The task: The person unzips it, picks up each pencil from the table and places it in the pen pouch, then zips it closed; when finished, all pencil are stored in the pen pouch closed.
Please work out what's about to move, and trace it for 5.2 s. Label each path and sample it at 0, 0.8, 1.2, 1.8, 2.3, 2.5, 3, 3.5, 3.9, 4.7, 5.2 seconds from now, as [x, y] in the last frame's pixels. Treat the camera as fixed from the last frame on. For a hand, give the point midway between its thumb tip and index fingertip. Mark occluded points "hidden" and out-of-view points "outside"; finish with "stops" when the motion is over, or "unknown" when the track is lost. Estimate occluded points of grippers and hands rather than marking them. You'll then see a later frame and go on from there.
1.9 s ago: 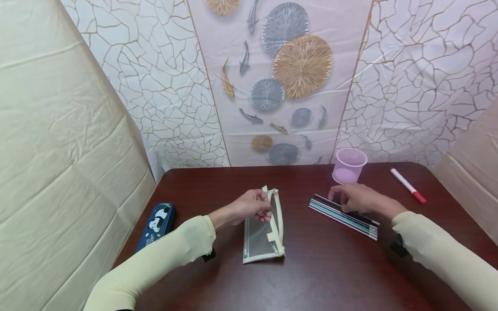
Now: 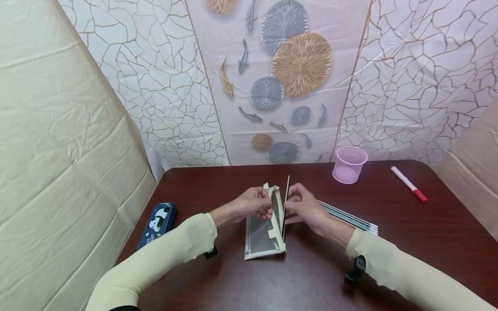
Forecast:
pink pencil: [346, 213] [346, 213] [346, 213] [346, 213] [346, 213] [346, 213] [346, 213] [346, 213] [345, 211] [352, 210] [335, 198]
right hand: [291, 200] [284, 205] [282, 207] [301, 201] [331, 192] [338, 194] [345, 202] [344, 206] [343, 206] [346, 205] [333, 192]

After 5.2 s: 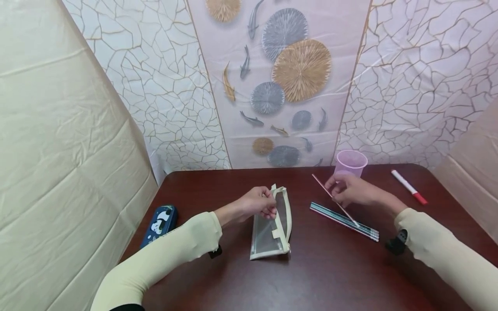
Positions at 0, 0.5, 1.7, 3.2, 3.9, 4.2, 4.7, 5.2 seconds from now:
pink pencil: [335, 200] [304, 202] [283, 212] hidden hidden hidden hidden hidden
right hand: [333, 195] [308, 195] [287, 211] [340, 194] [344, 209] stops

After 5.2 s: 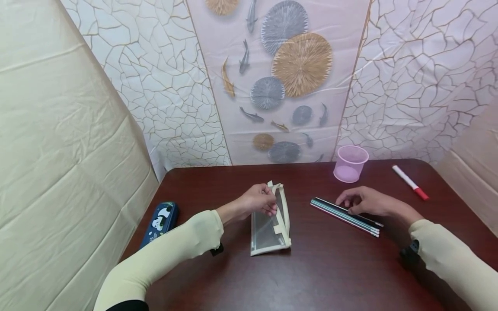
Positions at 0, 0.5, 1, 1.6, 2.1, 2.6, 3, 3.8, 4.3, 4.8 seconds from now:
black pencil: [349, 211] [349, 209] [345, 205] [317, 211] [294, 218] [289, 220] [285, 220] [282, 217] hidden hidden
right hand: [346, 207] [345, 206] [342, 202] [315, 203] [292, 209] [287, 210] [284, 207] [279, 206] [281, 210] [295, 201]

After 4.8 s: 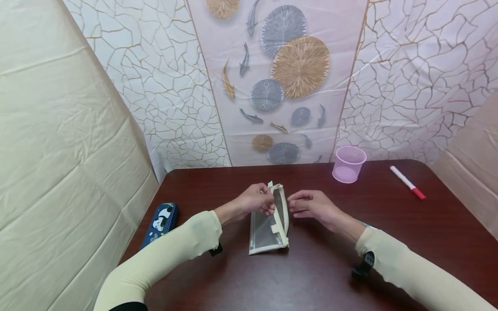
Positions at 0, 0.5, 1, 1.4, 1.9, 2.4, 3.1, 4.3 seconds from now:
teal pencil: [344, 215] [344, 215] [344, 215] [344, 215] [346, 214] [346, 211] [314, 199] [286, 201]
right hand: [294, 201] [329, 194] [345, 204] [347, 209] [346, 210] [346, 209] [317, 199] [289, 200]

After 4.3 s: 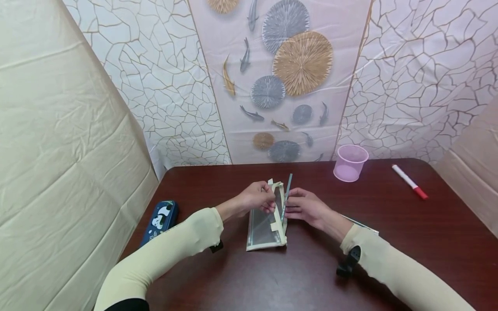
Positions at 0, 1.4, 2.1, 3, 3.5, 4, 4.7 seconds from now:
right hand: [289, 199] [282, 210] [281, 213] [327, 197] [341, 207] [341, 212] [340, 206]

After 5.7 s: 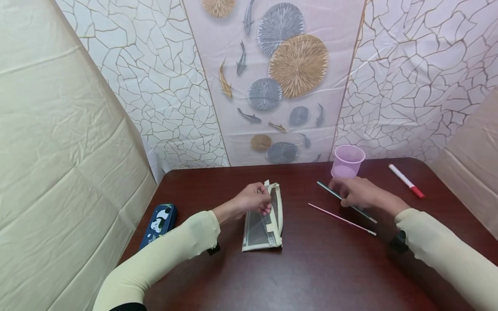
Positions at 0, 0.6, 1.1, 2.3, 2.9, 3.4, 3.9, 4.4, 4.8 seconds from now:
teal pencil: [347, 202] [308, 198] [289, 202] [277, 213] hidden hidden hidden hidden hidden
right hand: [339, 197] [312, 186] [296, 194] [280, 208] [288, 205] [321, 203] [334, 213] stops

